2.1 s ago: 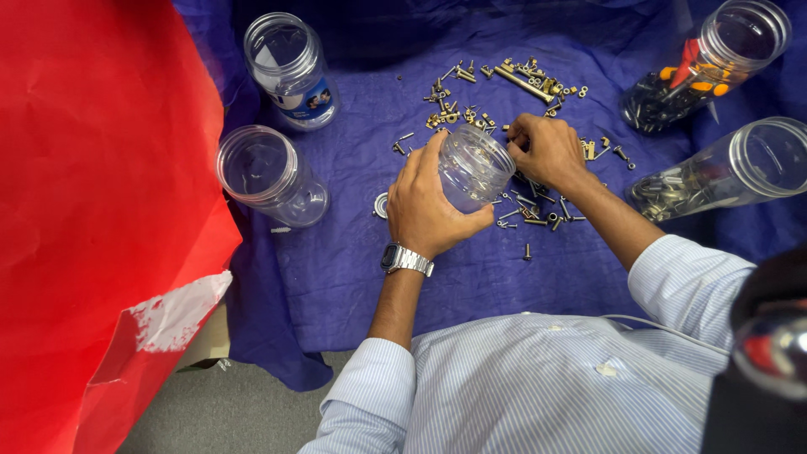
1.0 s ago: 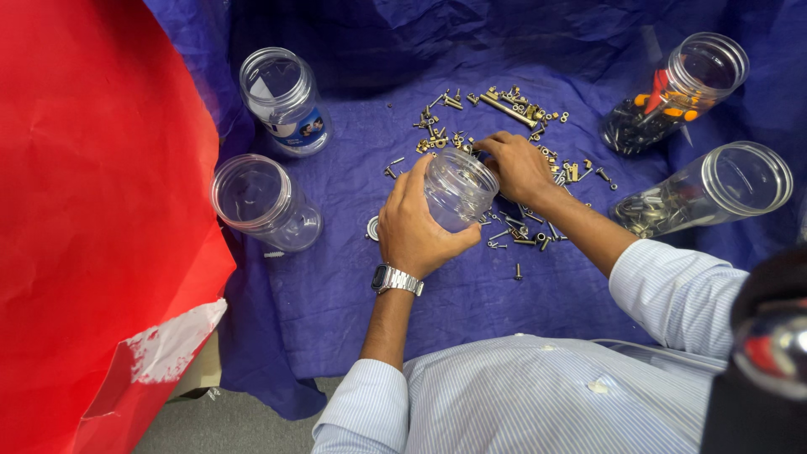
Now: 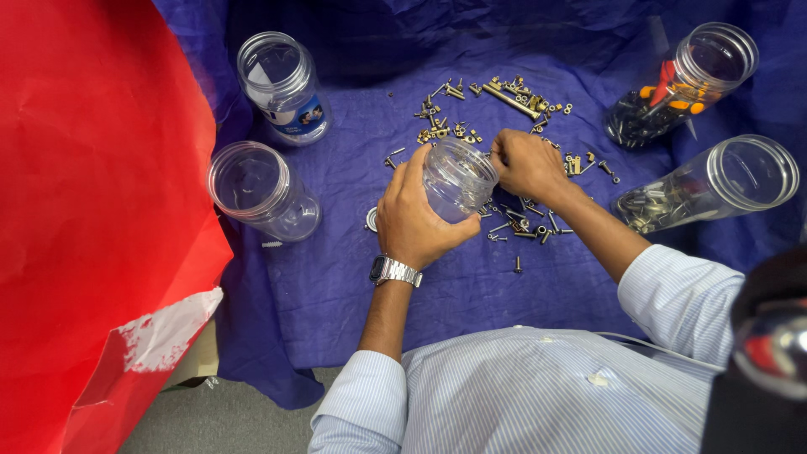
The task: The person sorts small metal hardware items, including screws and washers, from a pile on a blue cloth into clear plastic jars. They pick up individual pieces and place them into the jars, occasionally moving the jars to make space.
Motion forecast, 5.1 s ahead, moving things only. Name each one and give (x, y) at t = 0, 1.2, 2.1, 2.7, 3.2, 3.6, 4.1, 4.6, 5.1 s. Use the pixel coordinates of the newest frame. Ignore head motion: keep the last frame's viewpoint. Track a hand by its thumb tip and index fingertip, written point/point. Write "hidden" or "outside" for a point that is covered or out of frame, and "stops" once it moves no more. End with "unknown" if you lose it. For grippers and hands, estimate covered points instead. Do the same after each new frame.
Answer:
right hand: (494, 154)/(500, 151) (491, 158)/(494, 150) (501, 155)/(505, 151) (491, 134)/(483, 129) (498, 138)/(497, 140) (491, 157)/(482, 138) (483, 163)/(489, 144) (490, 137)/(483, 130) (500, 173)/(492, 158)

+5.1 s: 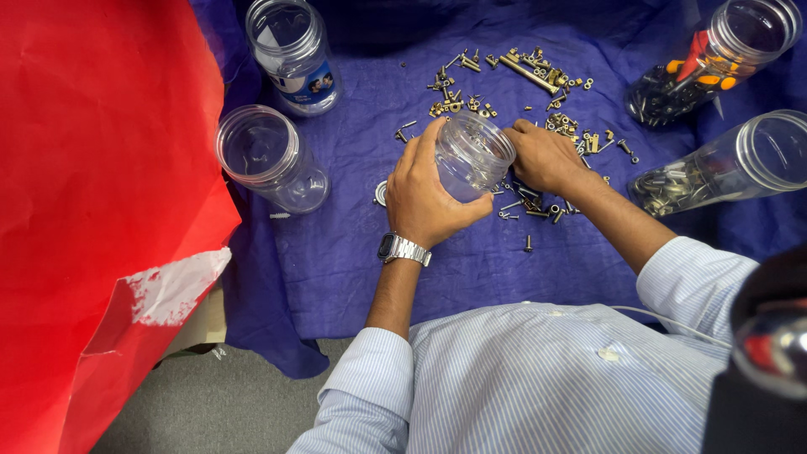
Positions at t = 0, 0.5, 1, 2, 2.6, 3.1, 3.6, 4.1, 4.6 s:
right hand: (516, 158)/(508, 143) (511, 155)/(510, 143) (511, 143)/(518, 136) (505, 163)/(515, 151) (510, 108)/(505, 110) (498, 170)/(501, 155) (498, 170)/(503, 161) (498, 122)/(489, 119) (481, 156)/(491, 132)

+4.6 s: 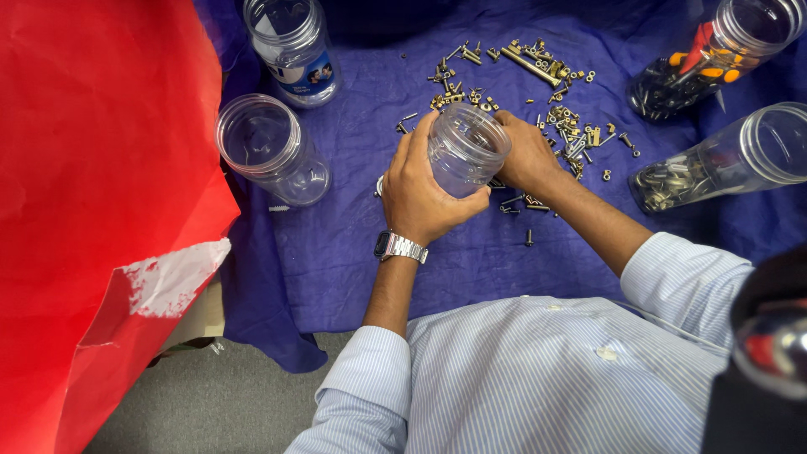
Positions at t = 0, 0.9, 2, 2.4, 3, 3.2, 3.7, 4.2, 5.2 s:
right hand: (480, 151)/(490, 127) (520, 113)/(517, 105) (515, 156)/(511, 142) (514, 153)/(512, 141) (495, 150)/(492, 134) (489, 157)/(497, 142) (508, 109)/(501, 118) (492, 96)/(480, 116) (571, 129)/(576, 111)

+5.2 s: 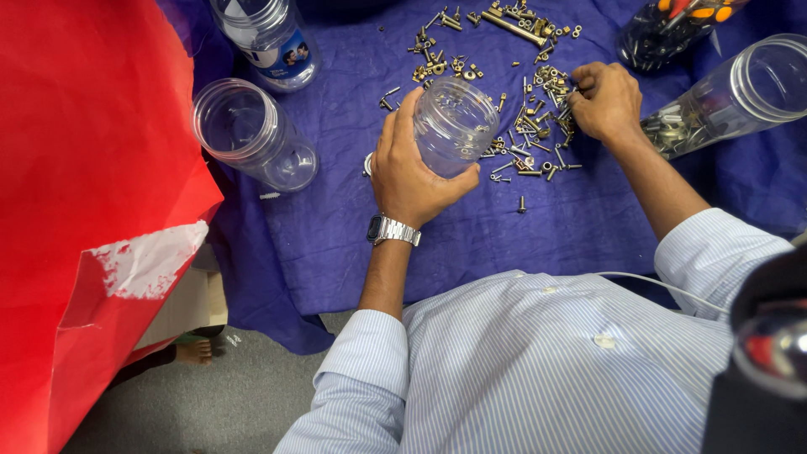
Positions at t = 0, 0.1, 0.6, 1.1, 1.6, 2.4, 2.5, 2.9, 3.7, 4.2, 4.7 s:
right hand: (570, 98)/(575, 79) (565, 100)/(572, 82) (553, 100)/(560, 92) (558, 64)/(555, 65) (557, 99)/(563, 82) (564, 99)/(577, 95) (558, 87)/(567, 84) (555, 96)/(554, 88) (517, 95)/(516, 83) (570, 115)/(560, 107) (567, 114)/(573, 113)

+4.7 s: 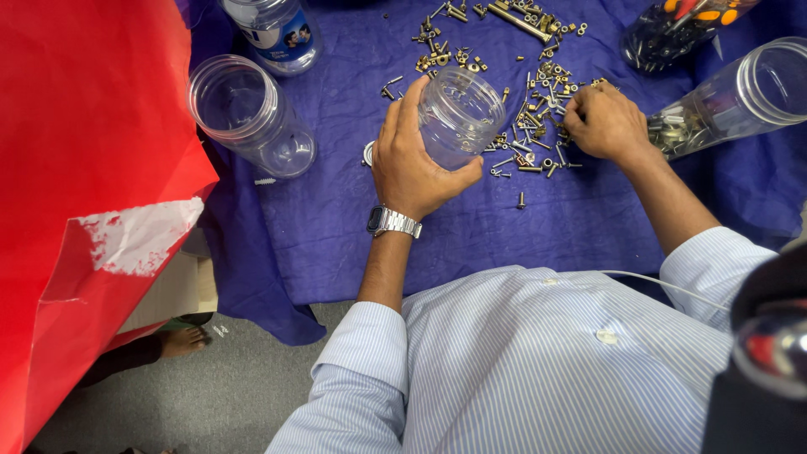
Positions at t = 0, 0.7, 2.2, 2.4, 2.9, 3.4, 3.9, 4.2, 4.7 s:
small silver screw: hidden hidden (576, 123) (574, 125) (483, 95) hidden hidden hidden hidden
right hand: (569, 112)/(575, 111) (567, 114)/(567, 103) (581, 131)/(581, 113) (586, 128)/(579, 114) (520, 92)/(507, 85) (563, 109)/(565, 98) (560, 103)/(566, 101) (545, 66)/(547, 67) (524, 86)/(522, 87)

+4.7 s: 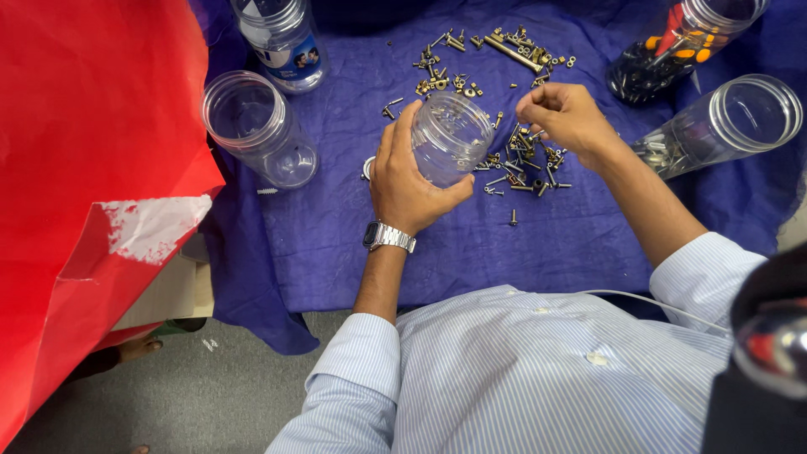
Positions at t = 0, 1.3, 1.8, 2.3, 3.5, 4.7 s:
right hand: (522, 109)/(521, 109) (584, 134)/(608, 104) (588, 118)/(601, 109) (530, 127)/(527, 125) (532, 78)/(524, 74) (568, 98)/(567, 79)

